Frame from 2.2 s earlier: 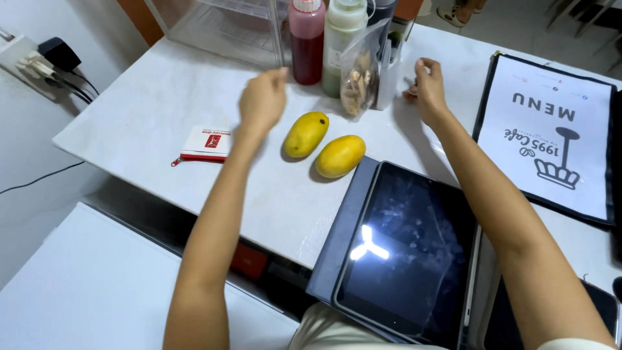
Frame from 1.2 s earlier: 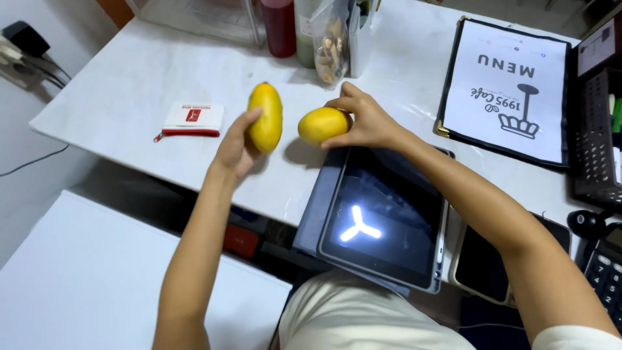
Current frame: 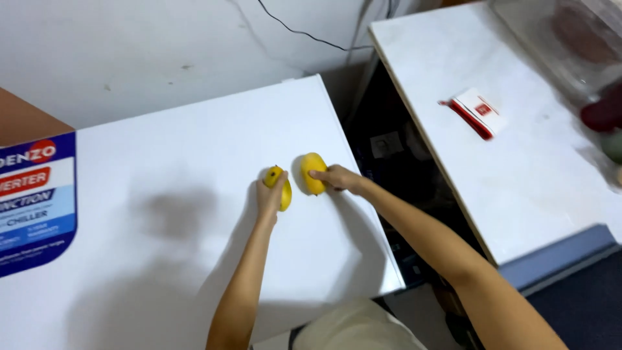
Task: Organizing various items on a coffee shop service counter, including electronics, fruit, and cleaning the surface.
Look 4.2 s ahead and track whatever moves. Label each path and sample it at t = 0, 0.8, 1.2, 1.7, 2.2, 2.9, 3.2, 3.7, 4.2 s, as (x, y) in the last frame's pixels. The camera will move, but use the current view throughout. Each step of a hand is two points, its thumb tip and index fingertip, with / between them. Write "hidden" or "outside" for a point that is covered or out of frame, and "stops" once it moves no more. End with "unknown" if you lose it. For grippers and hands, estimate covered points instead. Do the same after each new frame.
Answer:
yellow mango with dark spot: (278, 188) (270, 179) stops
tablet in gray-blue case: (578, 297) (578, 297) (578, 297) (570, 323) (546, 323) (306, 185) (202, 206) (211, 203) (217, 202)
left hand: (285, 173)/(276, 177) (408, 191)/(408, 179) (555, 294)/(512, 255) (538, 304)/(493, 260) (497, 294)/(479, 292) (265, 233)/(260, 229) (179, 252)/(179, 250) (186, 239)/(186, 239) (192, 235)/(190, 234)
right hand: (307, 176)/(318, 189) (362, 239)/(360, 235) outside outside outside (363, 241)/(361, 236) (251, 224)/(265, 235) (254, 232)/(266, 235) (261, 199)/(257, 168)

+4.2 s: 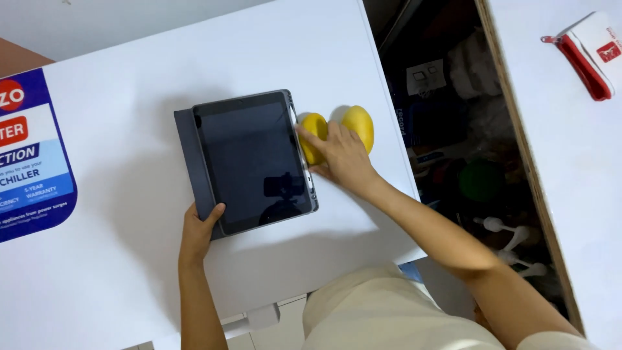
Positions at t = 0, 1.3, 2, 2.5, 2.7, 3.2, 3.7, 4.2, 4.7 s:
yellow mango with dark spot: (313, 137) (333, 115) stops
tablet in gray-blue case: (249, 162) (267, 135) stops
white pouch with red zipper: (593, 53) (593, 53) (601, 161) (529, 142) (484, 138) (420, 146) (367, 165) (346, 156) (206, 152)
left hand: (225, 203)/(221, 198) (581, 92)/(601, 90) outside (566, 179)/(568, 170) (512, 171)/(511, 163) (448, 152)/(442, 152) (372, 164)/(372, 156) (352, 165)/(345, 147) (212, 158)/(187, 150)
right hand: (309, 167)/(306, 128) (525, 258)/(519, 248) (611, 244)/(613, 214) (563, 179)/(550, 185) (505, 180)/(497, 182) (450, 167)/(465, 166) (403, 147)/(405, 143) (379, 163)/(380, 155) (378, 178)/(372, 173)

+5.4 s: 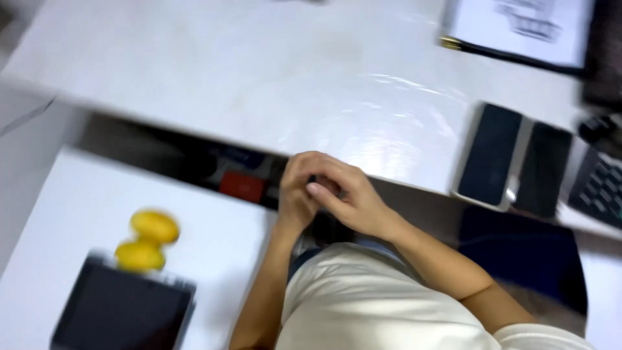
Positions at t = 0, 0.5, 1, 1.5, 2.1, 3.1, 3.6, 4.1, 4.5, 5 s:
smartphone in cream case: (489, 156) (484, 155) (486, 152) (403, 147) (139, 314) (55, 227) (66, 235) (40, 242) (40, 242) hidden
smartphone in dark case: (542, 169) (543, 169) (547, 173) (447, 144) (164, 248) (37, 201) (67, 204) (56, 210) (56, 210) hidden
left hand: (325, 174)/(324, 161) (503, 169)/(482, 121) (493, 138)/(493, 124) (374, 130)/(387, 130) (105, 338)/(130, 334) (39, 236)/(48, 242) (54, 241)/(58, 264) (19, 225)/(4, 221) (206, 168)/(215, 167) (476, 182)/(484, 176)
right hand: (310, 184)/(300, 175) (520, 197)/(576, 200) (518, 201)/(560, 212) (432, 175)/(428, 153) (179, 237)/(181, 246) (54, 197)/(63, 197) (83, 209)/(107, 187) (76, 198)/(85, 197) (254, 249)/(245, 251) (516, 299)/(502, 288)

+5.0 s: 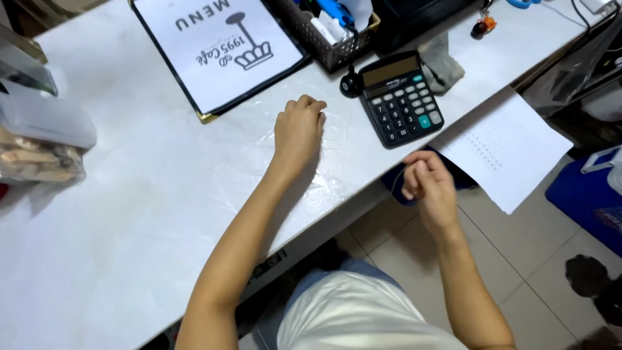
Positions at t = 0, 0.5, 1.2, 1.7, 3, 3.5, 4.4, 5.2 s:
black calculator: (400, 99) (386, 95) outside outside outside stops
stack of black-edged cafe menus: (222, 44) (222, 44) (222, 44) (222, 44) (222, 44) (222, 44) (221, 34) (162, 52)
gray cleaning cloth: (440, 64) (440, 64) (440, 64) (440, 64) (408, 66) (423, 51) (355, 112) (260, 111)
left hand: (322, 115)/(324, 106) (363, 89)/(355, 89) outside outside (304, 66)/(313, 83) (257, 80)/(244, 85) (198, 64)/(172, 84) (105, 69)/(119, 60)
right hand: (419, 160)/(406, 163) (422, 96)/(425, 101) (390, 13)/(378, 12) (380, 37)/(379, 34) (412, 53)/(408, 38) (433, 46)/(420, 36) (352, 132)/(341, 108) (270, 124)/(250, 110)

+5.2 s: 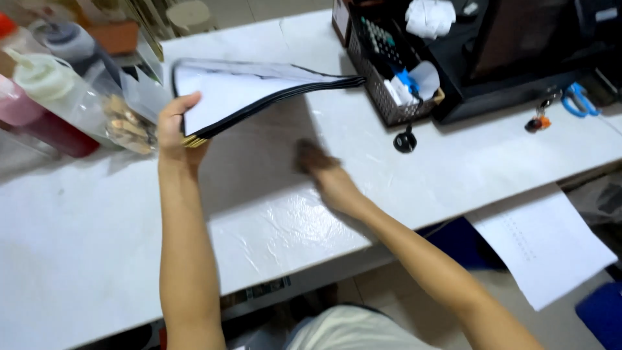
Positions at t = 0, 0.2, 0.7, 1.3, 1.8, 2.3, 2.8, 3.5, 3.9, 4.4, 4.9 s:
stack of black-edged cafe menus: (248, 92) (219, 106) (179, 79) (184, 56) outside outside (177, 28) (244, 89) (251, 82) (202, 86) (203, 95)
gray cleaning cloth: (311, 157) (313, 144) (236, 167) (227, 148) (228, 77) (214, 49) (227, 209) (360, 245) (307, 233) (280, 241) (287, 187)
left hand: (200, 96)/(212, 90) (171, 120)/(174, 98) (116, 125)/(118, 98) (129, 107)/(131, 82) (120, 0)/outside outside (123, 24)/(148, 18) (194, 76)/(214, 73) (199, 84)/(220, 77) (142, 95)/(162, 88) (145, 115)/(159, 96)
right hand: (317, 172)/(303, 155) (315, 153)/(302, 139) (255, 174)/(235, 164) (249, 160)/(218, 156) (237, 92)/(225, 87) (219, 55)/(212, 61) (252, 212)/(229, 217) (384, 257)/(357, 261) (318, 253)/(298, 239) (307, 234)/(278, 232) (293, 197)/(278, 191)

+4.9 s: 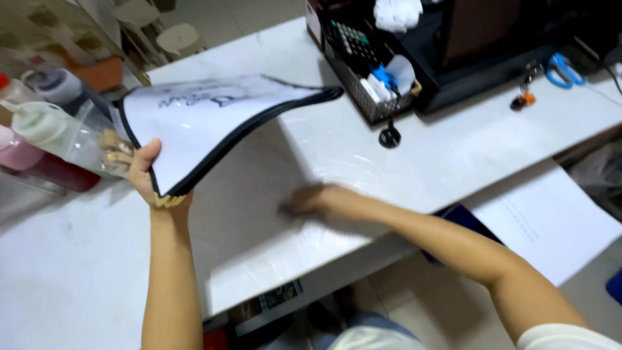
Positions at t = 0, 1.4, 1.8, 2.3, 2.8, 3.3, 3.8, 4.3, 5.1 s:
stack of black-edged cafe menus: (209, 117) (296, 108) (292, 102) stops
gray cleaning cloth: (299, 204) (429, 168) (441, 120) (529, 104) (553, 101) outside outside outside outside
orange figure keychain: (523, 100) (523, 100) (523, 100) (523, 100) (523, 100) (541, 87) (527, 85) (552, 90) (552, 90)
left hand: (153, 143)/(165, 123) (281, 137)/(238, 129) (386, 155)/(377, 159) (375, 146)/(369, 157) (386, 142)/(397, 129) (553, 89)/(528, 92) (531, 93)/(515, 89) (607, 86)/(597, 77) outside
right hand: (306, 212)/(290, 206) (442, 181)/(418, 160) (428, 141)/(426, 122) (486, 133)/(480, 115) (496, 128)/(509, 104) (574, 135)/(570, 110) (542, 133)/(542, 109) outside outside

